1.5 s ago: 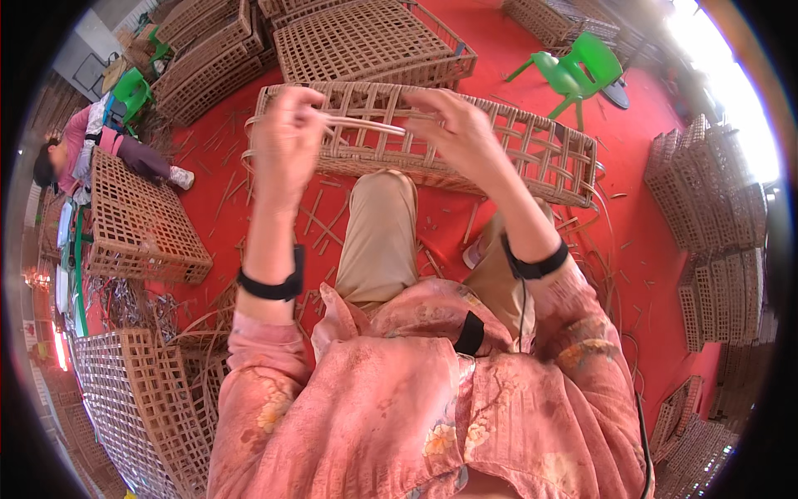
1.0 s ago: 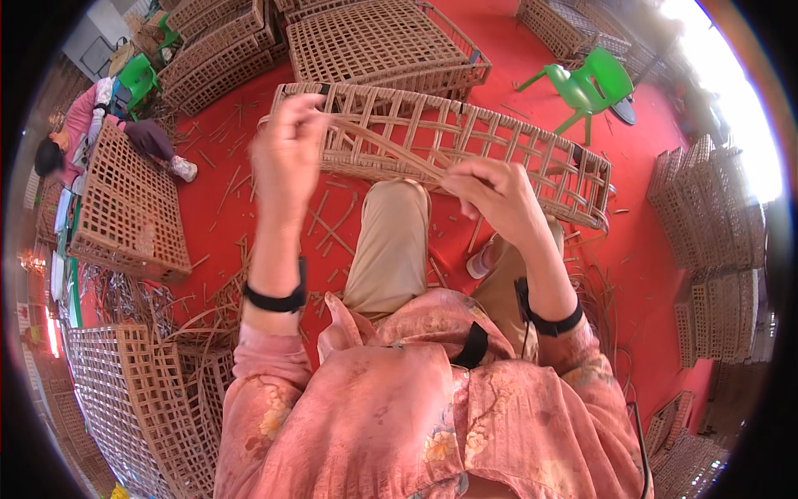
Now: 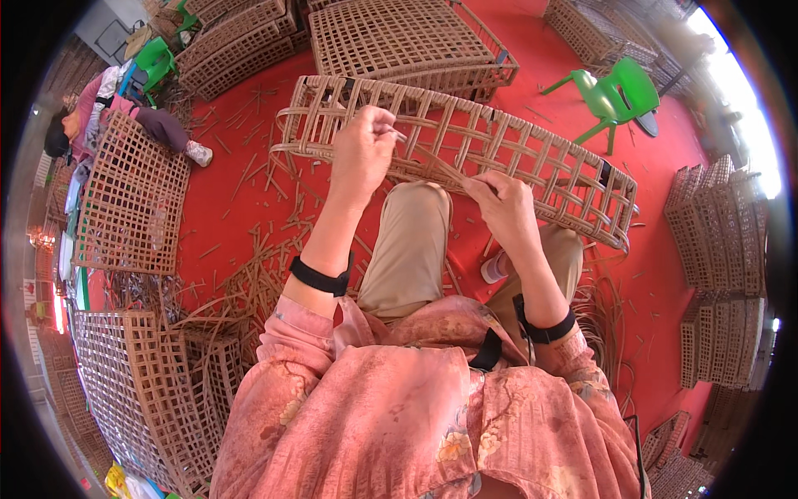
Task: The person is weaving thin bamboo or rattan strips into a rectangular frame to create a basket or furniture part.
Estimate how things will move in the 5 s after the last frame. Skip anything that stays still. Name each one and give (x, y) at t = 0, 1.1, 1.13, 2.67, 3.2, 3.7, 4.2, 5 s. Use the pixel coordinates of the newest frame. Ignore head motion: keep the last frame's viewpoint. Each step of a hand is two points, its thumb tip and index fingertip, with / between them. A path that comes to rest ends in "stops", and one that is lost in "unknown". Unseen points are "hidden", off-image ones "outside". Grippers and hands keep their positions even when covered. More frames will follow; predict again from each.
thin rattan strip: (434, 160) (399, 144) (399, 142) (268, 125) (249, 97) (317, 130) (315, 131) (300, 113)
left hand: (393, 134)/(391, 121) (354, 126)/(349, 116) (350, 126)/(345, 116) (220, 118)/(220, 107) (214, 92)/(205, 81) (296, 131)/(286, 119) (295, 133)/(287, 118) (289, 129)/(279, 126)
right hand: (473, 182)/(474, 186) (442, 158)/(449, 161) (443, 158)/(449, 161) (383, 139)/(389, 99) (282, 102)/(285, 106) (335, 134)/(346, 139) (336, 131)/(346, 138) (327, 133)/(338, 140)

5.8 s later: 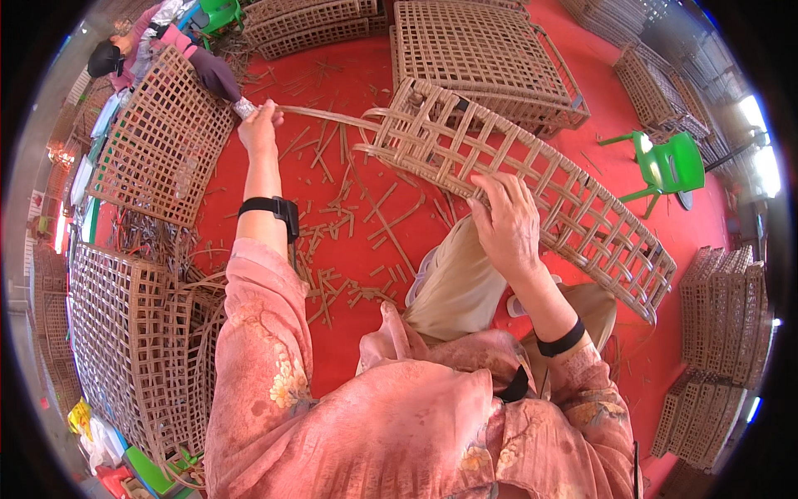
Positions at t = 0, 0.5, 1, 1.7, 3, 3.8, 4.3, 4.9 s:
woven rattan basket frame: (530, 185) (527, 185) (527, 189) (592, 198) (610, 219) (579, 226) (587, 226) (587, 208)
left hand: (270, 102)/(270, 104) (377, 126)/(374, 116) (330, 117)/(328, 115) (448, 105)/(447, 107) (428, 209)/(410, 212) (422, 171)/(410, 136) (576, 208)/(574, 174) (571, 201)/(566, 161)
right hand: (477, 202)/(479, 179) (434, 190)/(426, 170) (417, 185)/(416, 162) (502, 174)/(497, 158) (709, 281)/(729, 281) (477, 250)/(486, 238) (596, 379)/(597, 376) (494, 394)/(493, 397)

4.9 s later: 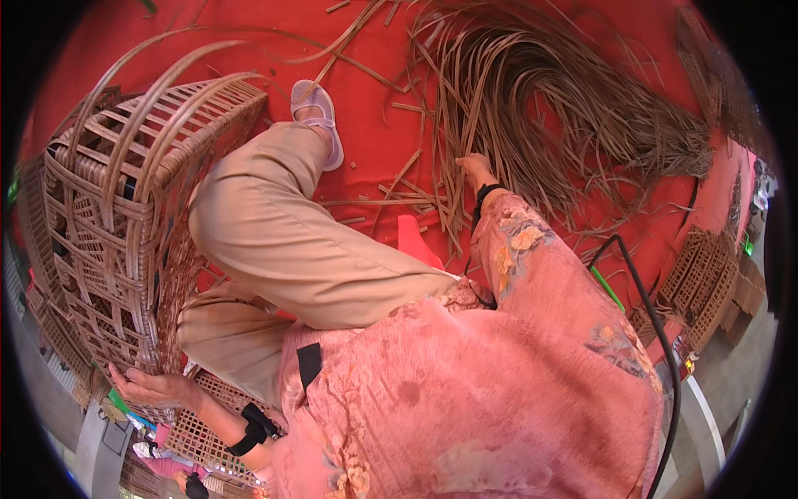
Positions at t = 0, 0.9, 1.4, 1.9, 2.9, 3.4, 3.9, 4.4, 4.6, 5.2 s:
woven rattan basket frame: (118, 243) (139, 256) (140, 273) stops
thin rattan strip: (464, 150) (129, 160) (201, 350) (234, 369) (99, 127) (92, 152) (94, 176) (94, 180) (93, 182) (99, 185)
left hand: (128, 373)/(110, 365) (128, 371)/(118, 346) (194, 398)/(191, 379) (230, 376)/(222, 369) (87, 179)/(82, 171) (89, 215)/(88, 207) (83, 251)/(82, 244) (82, 247)/(79, 246) (90, 267)/(87, 263) (97, 258)/(95, 252)
right hand: (458, 159)/(462, 159) (99, 235)/(91, 207) (193, 283)/(184, 269) (232, 377)/(231, 353) (101, 101)/(120, 80) (90, 88)/(113, 69) (100, 92)/(120, 71) (100, 99)/(122, 82) (110, 68)/(132, 51) (100, 89)/(117, 69)

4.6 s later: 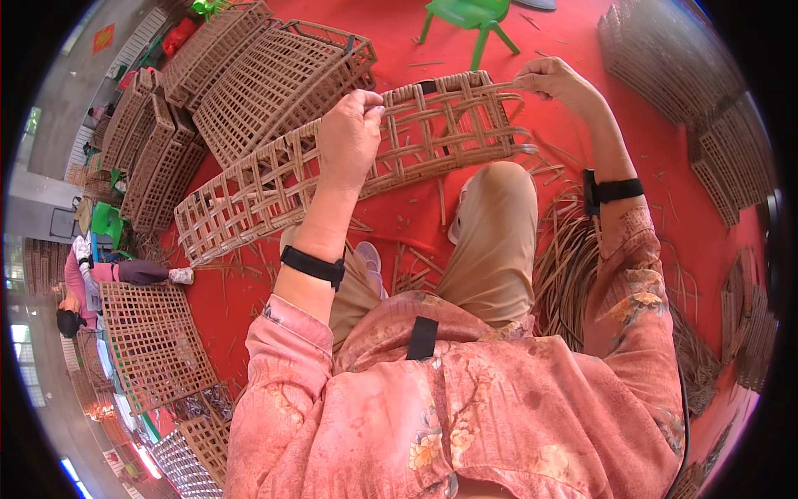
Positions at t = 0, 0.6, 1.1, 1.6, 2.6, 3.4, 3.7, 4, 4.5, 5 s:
thin rattan strip: (451, 96) (444, 100) (432, 104) (438, 101) (249, 139) (390, 148) (381, 148) (379, 145) (345, 142) (325, 147)
left hand: (379, 109)/(378, 104) (379, 114)/(381, 110) (355, 124)/(357, 118) (364, 125)/(365, 118) (163, 172)/(163, 162) (347, 140)/(350, 136) (333, 148)/(337, 140) (330, 148)/(326, 139) (297, 157)/(292, 154) (283, 169)/(279, 161)
right hand: (516, 83)/(517, 87) (501, 80)/(505, 83) (489, 84)/(494, 86) (496, 85)/(495, 88) (314, 105)/(307, 82) (433, 174)/(434, 170) (426, 157)/(433, 159) (430, 146)/(435, 146) (380, 130)/(388, 128) (358, 135)/(369, 132)

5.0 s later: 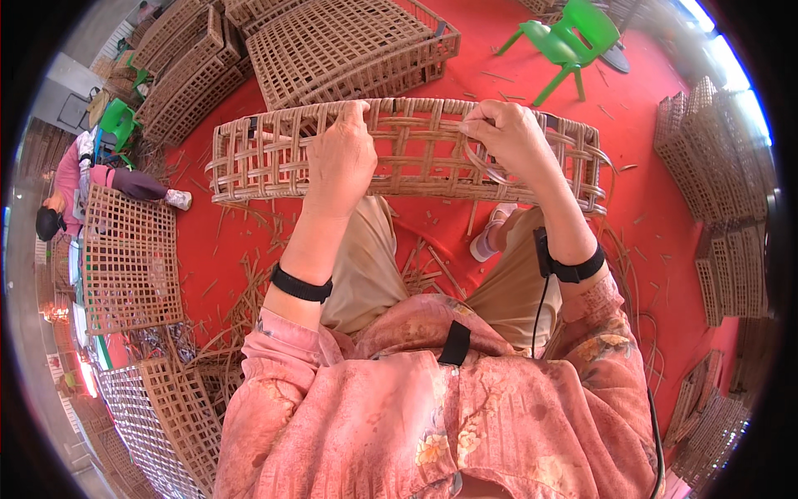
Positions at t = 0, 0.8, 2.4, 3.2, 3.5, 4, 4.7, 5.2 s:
thin rattan strip: (424, 124) (393, 123) (244, 115) (326, 137) (324, 134) (296, 129) (293, 131) (262, 138)
left hand: (368, 126)/(365, 116) (321, 123)/(319, 116) (167, 119)/(164, 113) (299, 131)/(303, 123) (287, 132)/(288, 121) (261, 132)/(260, 126) (256, 139)/(253, 129) (221, 146)/(219, 140)
right hand: (465, 128)/(471, 128) (459, 124)/(467, 127) (366, 113)/(359, 75) (350, 144)/(356, 149) (352, 135)/(362, 140) (314, 125)/(327, 126) (319, 123)/(336, 125) (301, 133)/(309, 116)

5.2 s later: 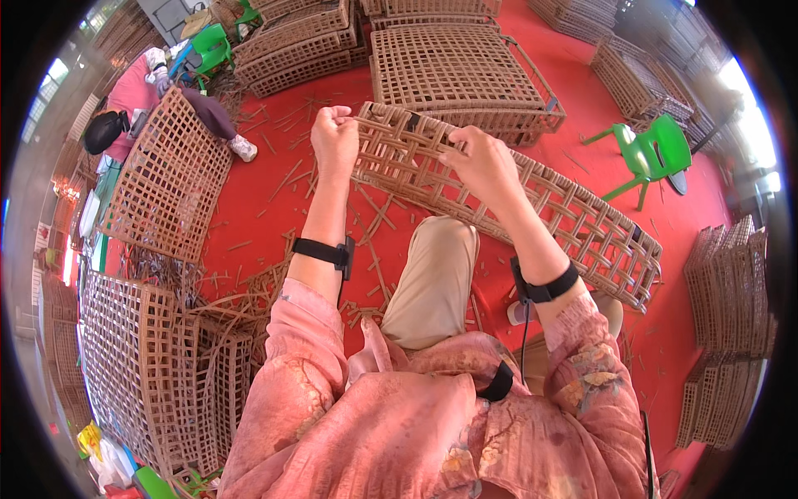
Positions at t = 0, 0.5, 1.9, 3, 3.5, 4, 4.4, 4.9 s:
woven rattan basket frame: (505, 190) (505, 190) (505, 190) (505, 190) (505, 190) (505, 190) (508, 200) (534, 169)
thin rattan strip: (401, 135) (336, 102) (382, 123) (367, 118) (353, 125) (304, 101) hidden hidden
left hand: (350, 119)/(348, 113) (274, 83)/(273, 79) (361, 122)/(351, 106) (352, 120)/(357, 125) (351, 107)/(357, 108) (252, 81)/(255, 86) (356, 116)/(361, 106) (421, 72)/(429, 85)
right hand: (451, 151)/(459, 140) (420, 134)/(420, 110) (397, 119)/(410, 129) (375, 120)/(387, 125) (357, 131)/(369, 114) (426, 258)/(420, 235) (481, 240)/(481, 212) (571, 211)/(569, 186)

